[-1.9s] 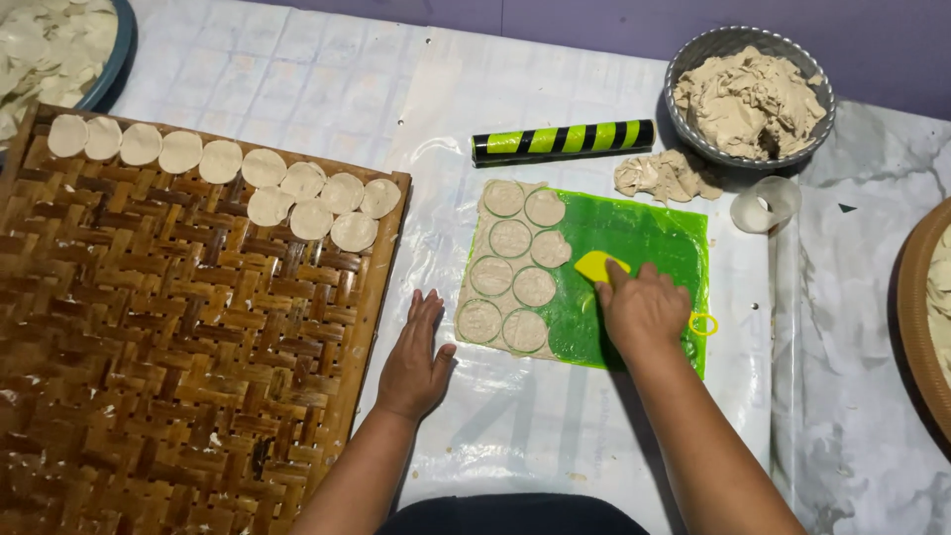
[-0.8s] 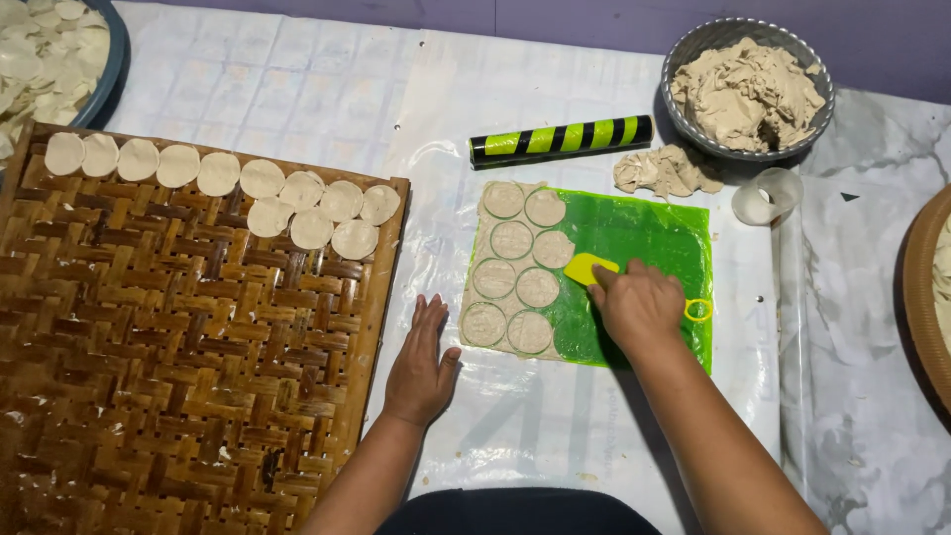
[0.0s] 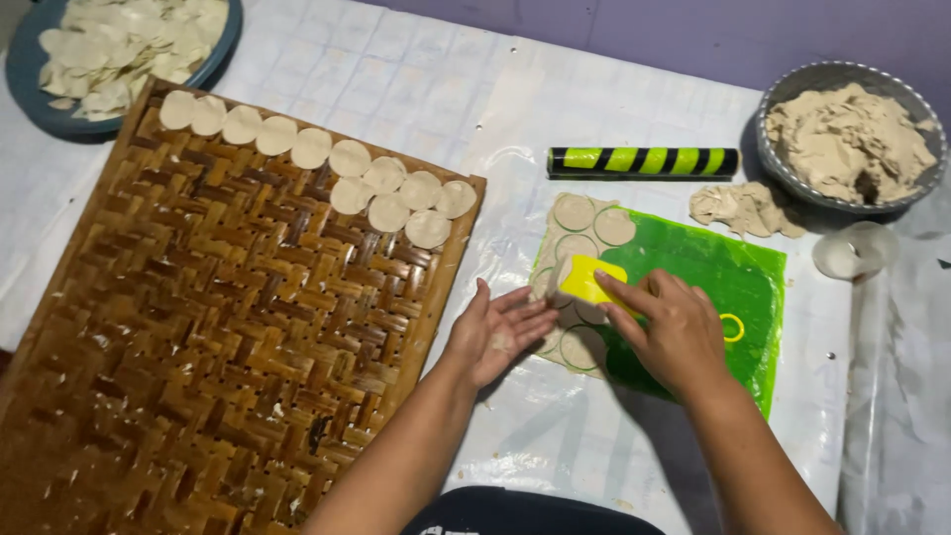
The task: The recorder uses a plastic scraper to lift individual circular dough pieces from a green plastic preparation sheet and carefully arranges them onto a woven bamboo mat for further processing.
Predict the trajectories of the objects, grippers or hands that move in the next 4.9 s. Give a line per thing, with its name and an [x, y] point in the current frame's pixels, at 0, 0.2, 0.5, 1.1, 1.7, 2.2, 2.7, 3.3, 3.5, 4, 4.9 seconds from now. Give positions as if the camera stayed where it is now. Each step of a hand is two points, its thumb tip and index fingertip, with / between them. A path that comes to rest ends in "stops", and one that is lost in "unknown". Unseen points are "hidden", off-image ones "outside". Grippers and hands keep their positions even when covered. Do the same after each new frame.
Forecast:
yellow plastic scraper: [599, 282] [581, 306] [557, 317] [610, 326] [615, 332] [619, 330] [642, 297] [647, 244] [648, 237] [584, 245] [585, 306]
round dough piece: [559, 276] [529, 301] [507, 301] [341, 206] [324, 178] [320, 177] [311, 179] stops
round dough piece: [614, 226] [614, 226] [614, 226] [614, 226] [614, 226] [614, 226] [614, 226] [614, 226] [610, 219] [550, 243] [272, 184]
left hand: [479, 278]/[527, 286] [461, 270]/[517, 271] [456, 296]/[478, 263] [298, 196]/[300, 173] [278, 161]/[278, 149] [303, 166]/[271, 144] [337, 187]/[286, 162] [502, 319]/[483, 275] [495, 309]/[482, 269] [469, 252]/[519, 256] [220, 183]/[223, 164]
right hand: [604, 312]/[601, 279] [587, 338]/[578, 303] [556, 346]/[559, 315] [614, 352]/[616, 324] [619, 355]/[623, 329] [624, 356]/[627, 330] [642, 320]/[649, 297] [641, 262]/[650, 254] [642, 256]/[650, 244] [590, 274]/[591, 244] [589, 330]/[591, 306]

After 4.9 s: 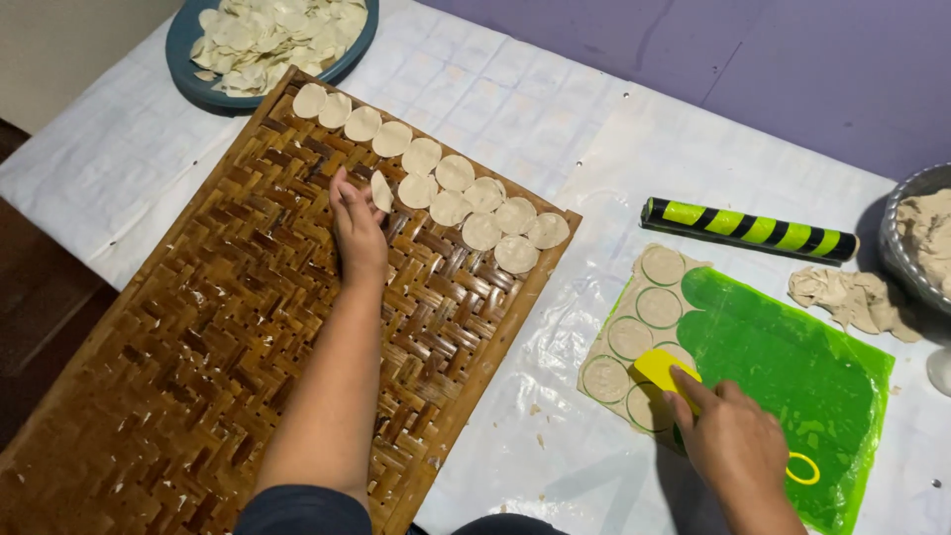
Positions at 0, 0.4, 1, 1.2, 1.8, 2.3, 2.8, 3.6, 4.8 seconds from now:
yellow plastic scraper: [669, 373] [669, 382] [676, 389] [693, 395] [732, 407] [717, 392] [662, 398] [665, 397] [689, 381]
round dough piece: [676, 354] [676, 354] [676, 354] [676, 354] [676, 354] [676, 354] [610, 373] [384, 219] [345, 153]
left hand: [341, 186]/[343, 167] [363, 144]/[359, 133] [353, 134]/[340, 125] [348, 134]/[328, 125] [580, 387]/[569, 336] [574, 382]/[570, 343] [532, 323]/[584, 341] [324, 199]/[338, 180] [353, 166]/[337, 148]
right hand: [670, 399]/[675, 374] [671, 410]/[677, 382] [679, 415]/[687, 387] [697, 422]/[704, 395] [721, 432]/[734, 411] [708, 413]/[718, 394] [662, 431]/[661, 392] [669, 426]/[675, 396] [691, 407]/[701, 383]

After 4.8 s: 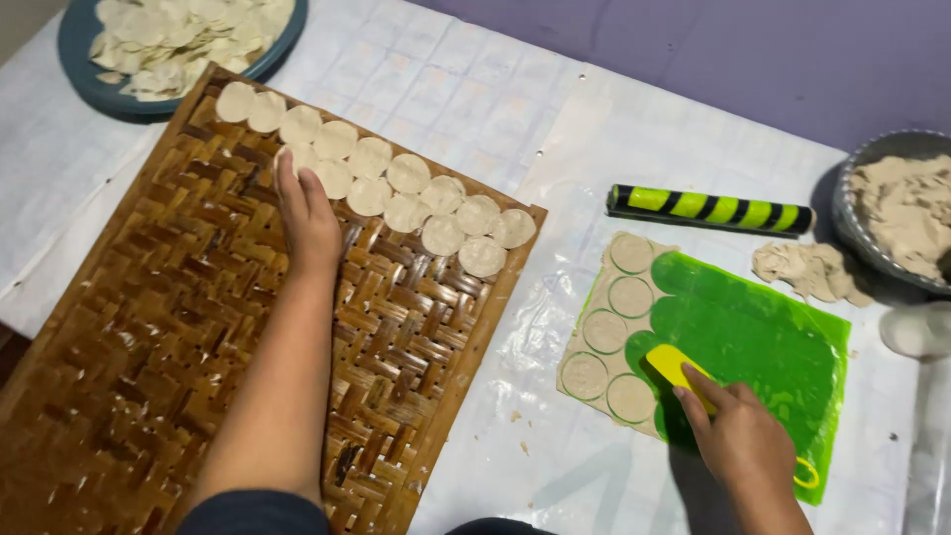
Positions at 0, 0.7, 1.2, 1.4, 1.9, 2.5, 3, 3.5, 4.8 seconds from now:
yellow plastic scraper: [678, 369] [675, 279] [679, 237] [706, 267] [678, 334] [805, 267] [802, 318] [674, 332] [702, 346]
small dough scrap: [664, 247] [664, 247] [659, 224] [681, 251] [649, 325] [802, 235] hidden hidden hidden
left hand: [309, 174]/[287, 152] [568, 379]/[550, 329] [570, 381]/[552, 331] [568, 380]/[553, 330] [572, 383]/[557, 337] [575, 386]/[561, 341] [572, 382]/[557, 338] [569, 381]/[556, 339] [591, 313]/[587, 301]
right hand: [682, 394]/[688, 369] [679, 299]/[690, 285] [677, 259]/[688, 242] [706, 286]/[716, 264] [671, 357]/[678, 335] [829, 262]/[811, 287] [818, 331]/[816, 333] [665, 353]/[682, 338] [695, 373]/[715, 347]

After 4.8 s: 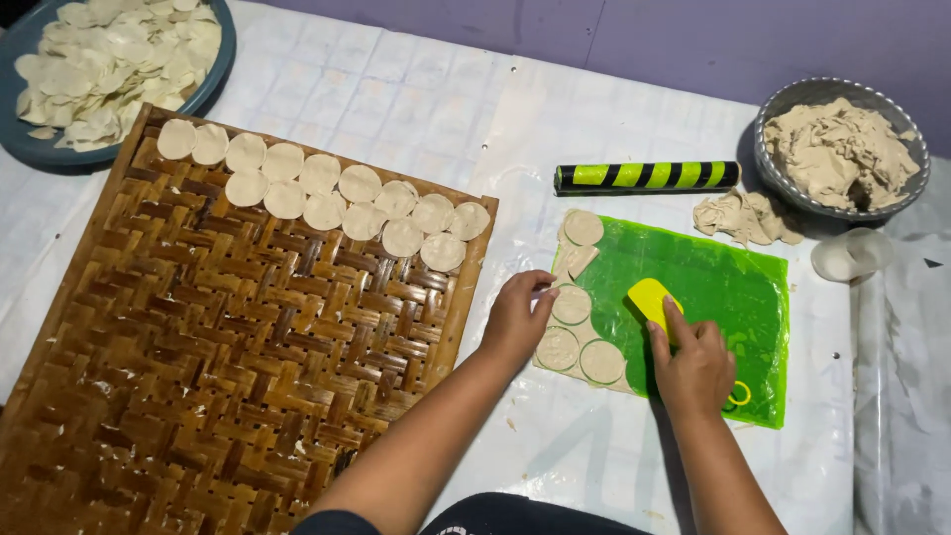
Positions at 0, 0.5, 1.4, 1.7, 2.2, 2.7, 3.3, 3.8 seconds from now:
yellow plastic scraper: [655, 305] [657, 318] [660, 316] [660, 315] [674, 312] [634, 292] stops
round dough piece: [578, 262] [582, 256] [576, 245] [562, 234] [534, 237] [577, 309] [585, 318] [586, 320]
left hand: [551, 291]/[546, 281] [594, 275]/[581, 248] [582, 252]/[579, 241] [563, 229]/[563, 226] [520, 241]/[532, 231] [567, 306]/[581, 302] [579, 317]/[585, 308] [571, 316]/[583, 315]
right hand: [653, 330]/[666, 304] [651, 344]/[666, 315] [655, 341]/[671, 312] [656, 341]/[672, 312] [655, 340]/[691, 306] [611, 312]/[599, 311] [604, 322]/[600, 321] [607, 323]/[601, 324]

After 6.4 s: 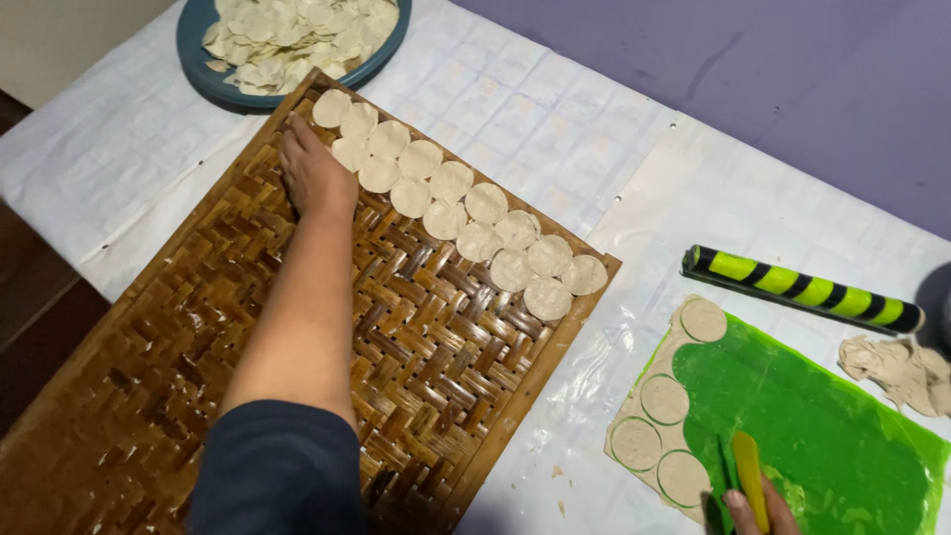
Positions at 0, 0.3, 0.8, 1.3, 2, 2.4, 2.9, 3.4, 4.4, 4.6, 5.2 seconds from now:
yellow plastic scraper: [749, 474] [737, 398] [737, 349] [737, 318] [643, 371] [661, 394] [695, 425] [712, 431] [733, 439] [738, 454] [731, 388]
round dough piece: [703, 320] [703, 320] [703, 320] [702, 293] [529, 297] [285, 171] [297, 142] [287, 146] [308, 151] stops
left hand: [337, 163]/[297, 117] [459, 230]/[431, 179] [596, 379]/[587, 322] [598, 331]/[616, 324] [466, 288]/[492, 260] [243, 183]/[247, 157] [243, 124]/[255, 123] [284, 132]/[247, 122] [582, 397]/[551, 327] [619, 458]/[595, 388] [623, 466]/[604, 400]
right hand: [735, 490]/[749, 457] [742, 424]/[750, 400] [734, 366]/[740, 357] [728, 349]/[738, 321] [640, 405]/[643, 370] [670, 425]/[670, 392] [701, 450]/[710, 424] [719, 457]/[729, 431] [728, 464]/[738, 443] [742, 471]/[747, 462] [721, 414]/[727, 386]

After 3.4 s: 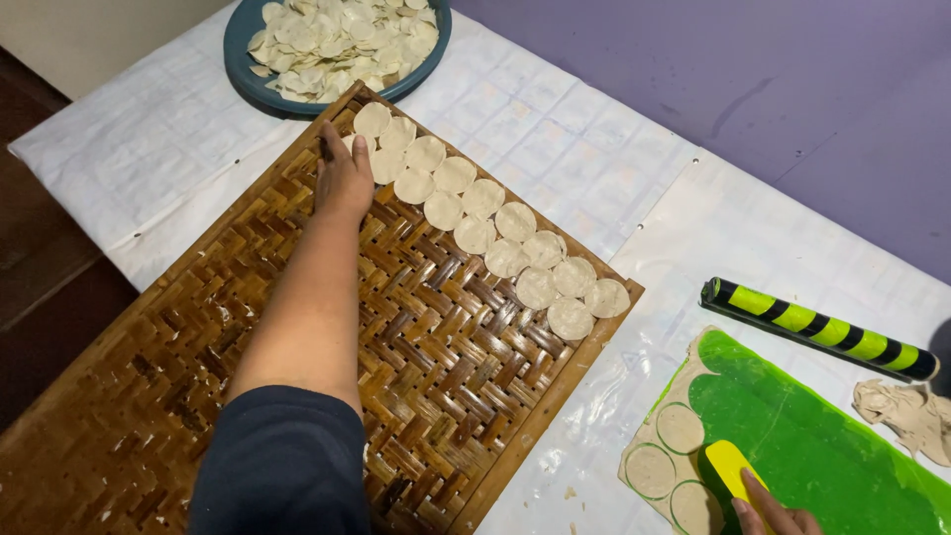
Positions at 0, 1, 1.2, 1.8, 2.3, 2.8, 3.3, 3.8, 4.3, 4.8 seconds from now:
yellow plastic scraper: [736, 473] [768, 482] [771, 497] [768, 430] [762, 381] [828, 378] [907, 453] [818, 478] [940, 419] [773, 478]
round dough piece: [355, 147] [382, 154] stops
thin dough scrap strip: [688, 372] [688, 372] [688, 372] [688, 372] [732, 359] [811, 350] [913, 392] stops
left hand: [357, 134]/[320, 121] [624, 420]/[596, 348] [654, 486]/[633, 414] [656, 495]/[639, 427] [658, 494]/[641, 426] [658, 490]/[641, 424] [658, 492]/[641, 424] [656, 489]/[641, 424] [656, 489]/[639, 424] [656, 489]/[646, 430]
right hand: [741, 500]/[753, 475] [761, 507]/[772, 486] [775, 514]/[779, 506] [757, 455]/[764, 428] [747, 400]/[756, 380] [847, 402]/[839, 398] [935, 465]/[912, 495] [810, 502]/[832, 480] [902, 447]/[932, 429] [765, 501]/[778, 479]

